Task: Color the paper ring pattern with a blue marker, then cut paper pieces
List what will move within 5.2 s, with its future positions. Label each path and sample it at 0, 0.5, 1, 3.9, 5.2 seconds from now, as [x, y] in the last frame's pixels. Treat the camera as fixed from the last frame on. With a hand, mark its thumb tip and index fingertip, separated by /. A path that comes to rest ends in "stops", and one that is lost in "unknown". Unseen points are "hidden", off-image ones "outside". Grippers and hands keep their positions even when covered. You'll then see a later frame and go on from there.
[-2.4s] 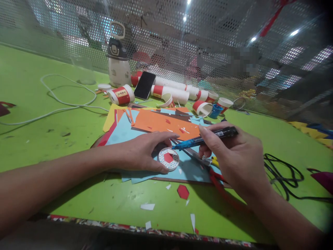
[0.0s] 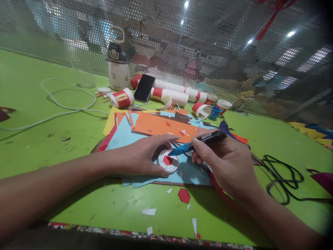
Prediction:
blue and black marker: [197, 143] [198, 144] [216, 129] [239, 96] [194, 146]
right hand: [193, 141]/[193, 145] [194, 141]/[195, 148] [218, 121]/[216, 124] [245, 83]/[245, 84] [193, 142]/[193, 160]

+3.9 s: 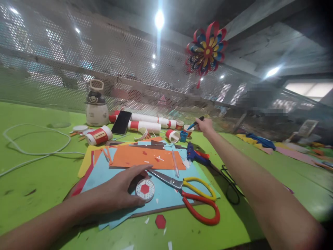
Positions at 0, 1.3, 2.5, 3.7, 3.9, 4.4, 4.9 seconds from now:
blue and black marker: [195, 124] [162, 171] [159, 173] [165, 171] [164, 172] [162, 174] [161, 174]
right hand: [195, 116]/[197, 115] [161, 168]/[163, 184] [158, 169]/[161, 184] [165, 168]/[166, 181] [162, 171]/[163, 181] [161, 173]/[160, 177] [160, 174]/[160, 178]

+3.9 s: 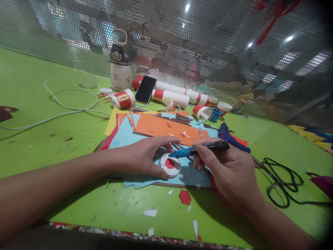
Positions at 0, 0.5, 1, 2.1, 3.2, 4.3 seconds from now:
right hand: [196, 147]/[195, 159] [194, 150]/[192, 154] [192, 150]/[191, 154] [191, 151]/[191, 158] [196, 146]/[194, 154] [188, 149]/[192, 155]

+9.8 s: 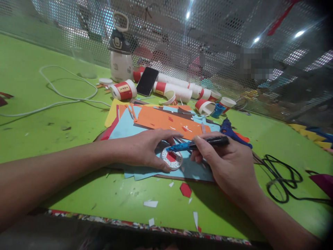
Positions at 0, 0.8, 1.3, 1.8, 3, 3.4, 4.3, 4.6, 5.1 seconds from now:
blue and black marker: [197, 144] [198, 145] [197, 146] [199, 145] [201, 145] [200, 147] [201, 149] [199, 149] [206, 145]
right hand: [193, 137]/[194, 148] [194, 142]/[194, 147] [195, 142]/[194, 147] [196, 141]/[195, 147] [199, 142]/[198, 147] [197, 144]/[195, 147] [198, 147]/[196, 149] [196, 147]/[195, 150] [203, 142]/[200, 144]

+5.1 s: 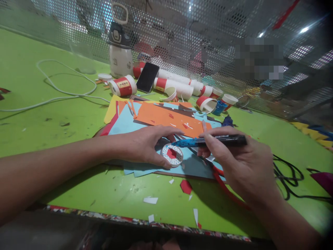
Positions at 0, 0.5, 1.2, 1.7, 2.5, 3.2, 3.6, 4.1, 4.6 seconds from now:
blue and black marker: [207, 142] [205, 143] [201, 142] [202, 143] [243, 127] [259, 111] [259, 109] [258, 109] [250, 112]
right hand: [204, 139]/[202, 141] [202, 140]/[200, 144] [198, 137]/[198, 144] [197, 138]/[201, 149] [253, 116]/[236, 130] [262, 103]/[255, 106] [252, 108]/[256, 104] [251, 108]/[255, 102] [251, 104]/[247, 102]

